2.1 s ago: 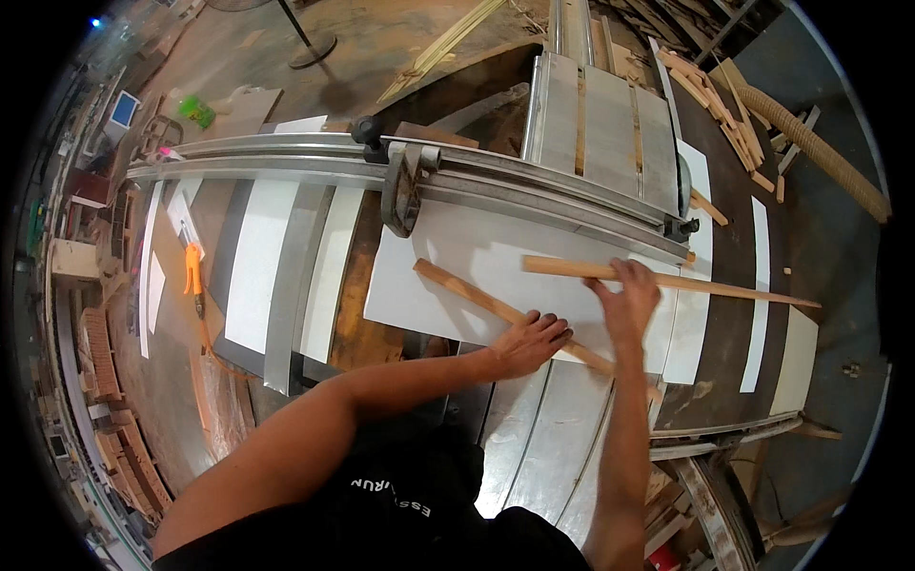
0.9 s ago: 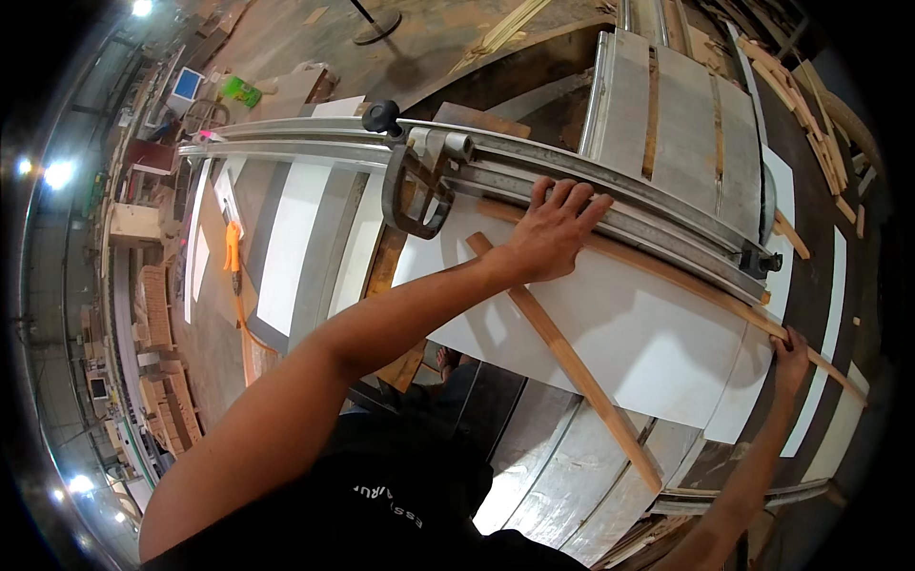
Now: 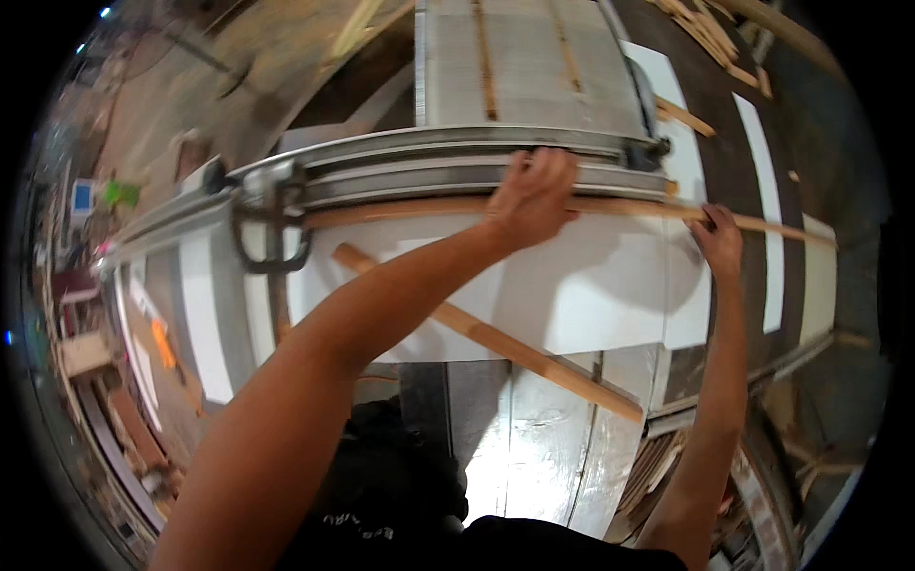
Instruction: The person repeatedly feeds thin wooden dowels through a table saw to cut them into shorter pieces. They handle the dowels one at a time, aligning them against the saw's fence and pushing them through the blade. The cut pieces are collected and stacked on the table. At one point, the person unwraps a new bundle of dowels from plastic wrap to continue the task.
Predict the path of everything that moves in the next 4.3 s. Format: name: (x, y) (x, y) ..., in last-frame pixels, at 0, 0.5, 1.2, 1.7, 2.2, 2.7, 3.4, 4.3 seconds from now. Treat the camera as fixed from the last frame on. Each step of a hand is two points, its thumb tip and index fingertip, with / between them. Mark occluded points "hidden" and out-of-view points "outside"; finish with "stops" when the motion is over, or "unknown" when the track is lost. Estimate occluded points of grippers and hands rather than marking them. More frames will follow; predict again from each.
sliding saw table with metal fence: (450, 166) (434, 155) (477, 163) stops
right hand: (698, 225)/(711, 208) (749, 234)/(743, 223) (724, 229)/(734, 213) stops

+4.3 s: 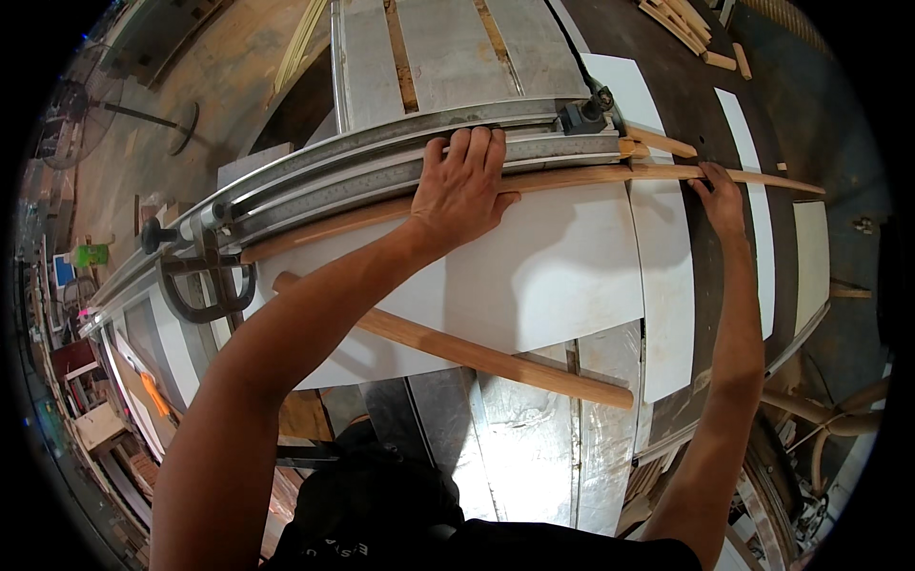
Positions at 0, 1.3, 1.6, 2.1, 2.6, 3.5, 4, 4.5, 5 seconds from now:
long wooden dowel: (575, 177) (736, 206) (723, 219) (730, 237) (772, 263) hidden hidden outside (454, 354)
short wooden dowel: hidden (421, 204) (416, 204) (415, 203) (438, 248) (448, 344) stops
sliding saw table with metal fence: (393, 163) (386, 165) (378, 169) (374, 171) stops
left hand: (514, 199)/(498, 134) (515, 197)/(499, 134) (514, 196)/(500, 135) (498, 197)/(502, 142) (462, 307)/(454, 236) unknown
right hand: (694, 180)/(702, 161) (706, 230)/(713, 205) (682, 252)/(692, 220) (686, 271)/(698, 237) (727, 288)/(752, 248) (724, 563)/(784, 515) outside/(751, 570) (573, 455)/(630, 408) (463, 325)/(501, 273)

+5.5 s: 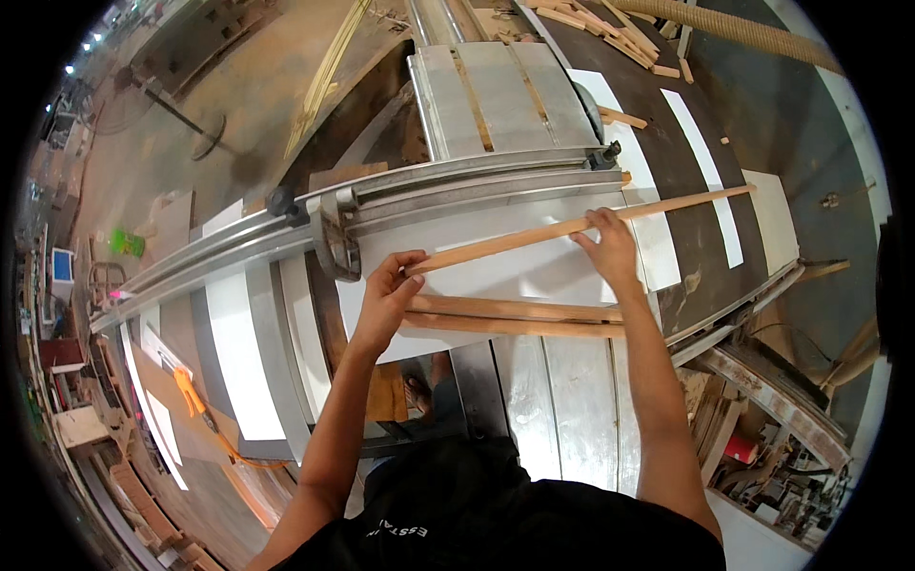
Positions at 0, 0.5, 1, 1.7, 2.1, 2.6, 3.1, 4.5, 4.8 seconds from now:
long wooden dowel: (589, 223) (580, 203) (557, 209) (559, 211) (576, 204) stops
left hand: (417, 278)/(424, 258) (494, 228)/(486, 181) (502, 223)/(494, 180) (557, 217)/(541, 173) stops
right hand: (575, 236)/(589, 215) (592, 217)/(593, 202) (663, 201)/(670, 187) (651, 203)/(659, 188) (648, 204)/(660, 186) (660, 200)/(668, 187) stops

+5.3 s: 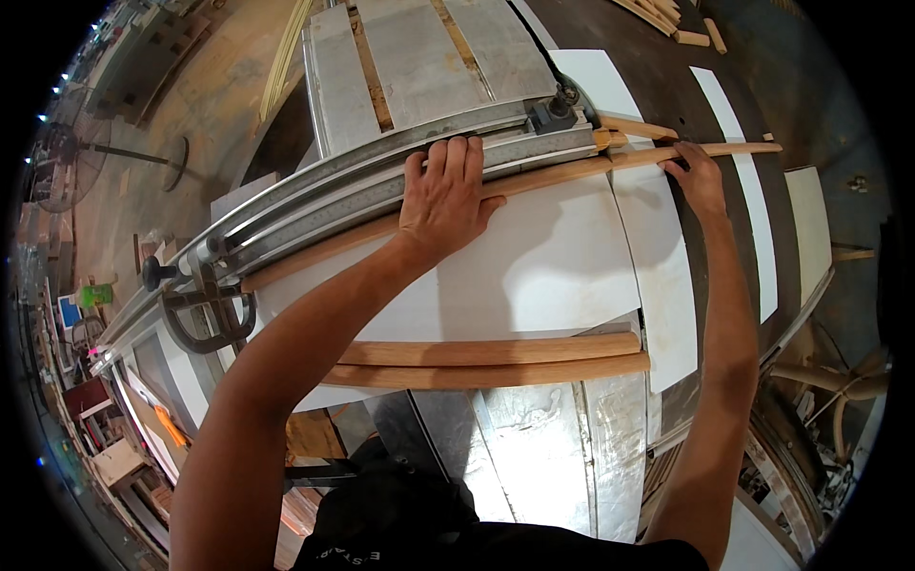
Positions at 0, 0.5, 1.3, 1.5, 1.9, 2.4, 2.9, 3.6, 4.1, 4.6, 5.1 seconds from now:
long wooden dowel: (543, 177) (696, 152) (711, 197) (720, 210) (727, 230) (752, 278) (543, 251) (549, 229) (495, 223) (452, 209) (453, 210)
short wooden dowel: hidden (421, 215) (415, 218) (417, 215) (420, 210) (420, 210) (458, 309) stops
left hand: (498, 201)/(474, 139) (501, 200)/(476, 140) (500, 199)/(476, 141) (502, 199)/(478, 141) (497, 199)/(482, 139) (447, 252)/(450, 209) (453, 384)/(443, 351) (357, 278)/(354, 278) (325, 298)/(323, 306) (363, 261)/(331, 209) (385, 241)/(353, 190)
right hand: (665, 163)/(678, 143) (665, 164)/(678, 145) (684, 207)/(697, 185) (688, 222)/(701, 199) (700, 247)/(719, 218) (726, 292)/(751, 256) (455, 263)/(479, 243) (546, 219)/(575, 225) (488, 210)/(538, 209) (463, 203)/(514, 193) (525, 180)/(555, 174)

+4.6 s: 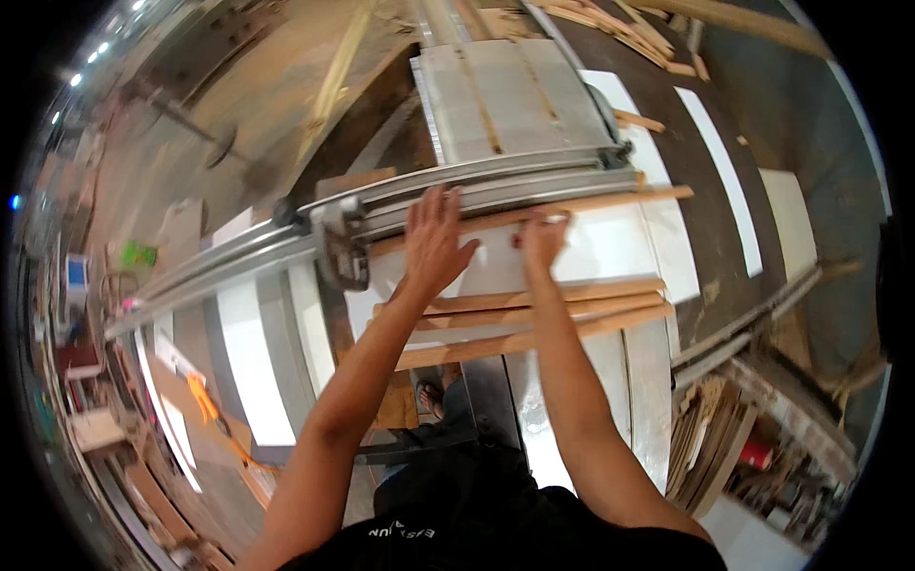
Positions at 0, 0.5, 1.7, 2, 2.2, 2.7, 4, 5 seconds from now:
long wooden dowel: (536, 213) (533, 216) (541, 251) (527, 248) (527, 246) (498, 229) (481, 223) (488, 219)
metal flip stop: (342, 246) (342, 246) (342, 246) (339, 247) (329, 217) (334, 161) stops
left hand: (471, 240)/(460, 194) (486, 230)/(475, 186) (452, 280)/(450, 257) (362, 285)/(332, 273) (333, 247)/(317, 239) (462, 223)/(456, 167) (463, 236)/(452, 188) (462, 231)/(447, 186)
right hand: (538, 213)/(571, 212) (579, 203)/(598, 201) (579, 237)/(609, 239) (570, 234)/(606, 233) (564, 233)/(604, 234) (520, 218)/(555, 220) (557, 207)/(586, 212) (555, 202)/(581, 210)

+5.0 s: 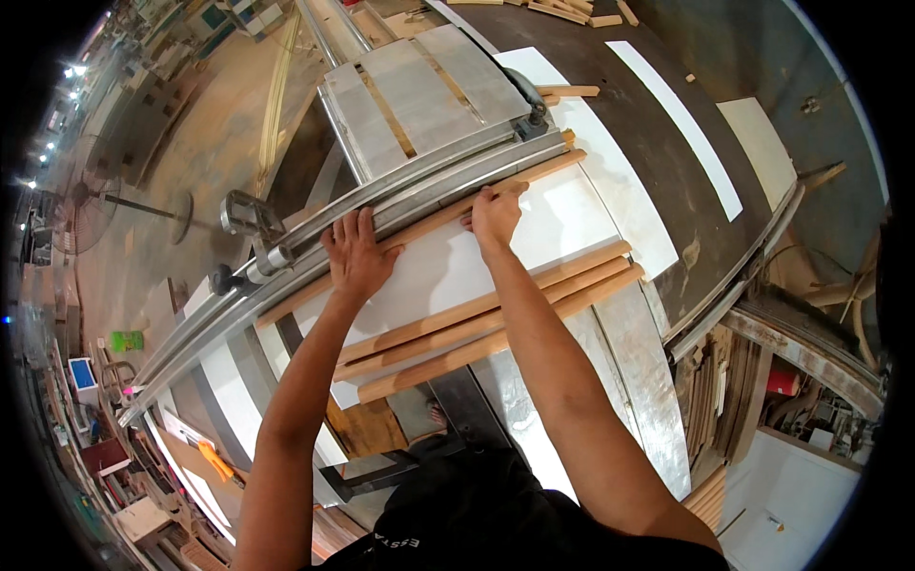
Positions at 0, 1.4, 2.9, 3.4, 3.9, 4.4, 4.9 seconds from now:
long wooden dowel: (422, 228) (421, 225) (411, 227) (415, 229) (441, 270) (540, 291) (742, 179)
sliding saw table with metal fence: (415, 193) (412, 193) (408, 189) (416, 187) (398, 208) stops
metal flip stop: (253, 224) (253, 224) (253, 224) (253, 224) (246, 230) (251, 254) (286, 298)
left hand: (399, 248)/(369, 209) (400, 247)/(368, 206) (401, 238)/(375, 207) (404, 233)/(379, 201) (264, 180)/(230, 175) (274, 288)/(251, 276) (382, 346)/(324, 324)
right hand: (487, 190)/(521, 189) (483, 189)/(524, 187) (481, 183)/(494, 187) (492, 183)/(507, 181) (484, 271)/(481, 235) (605, 296)/(600, 277) (746, 231)/(734, 227)

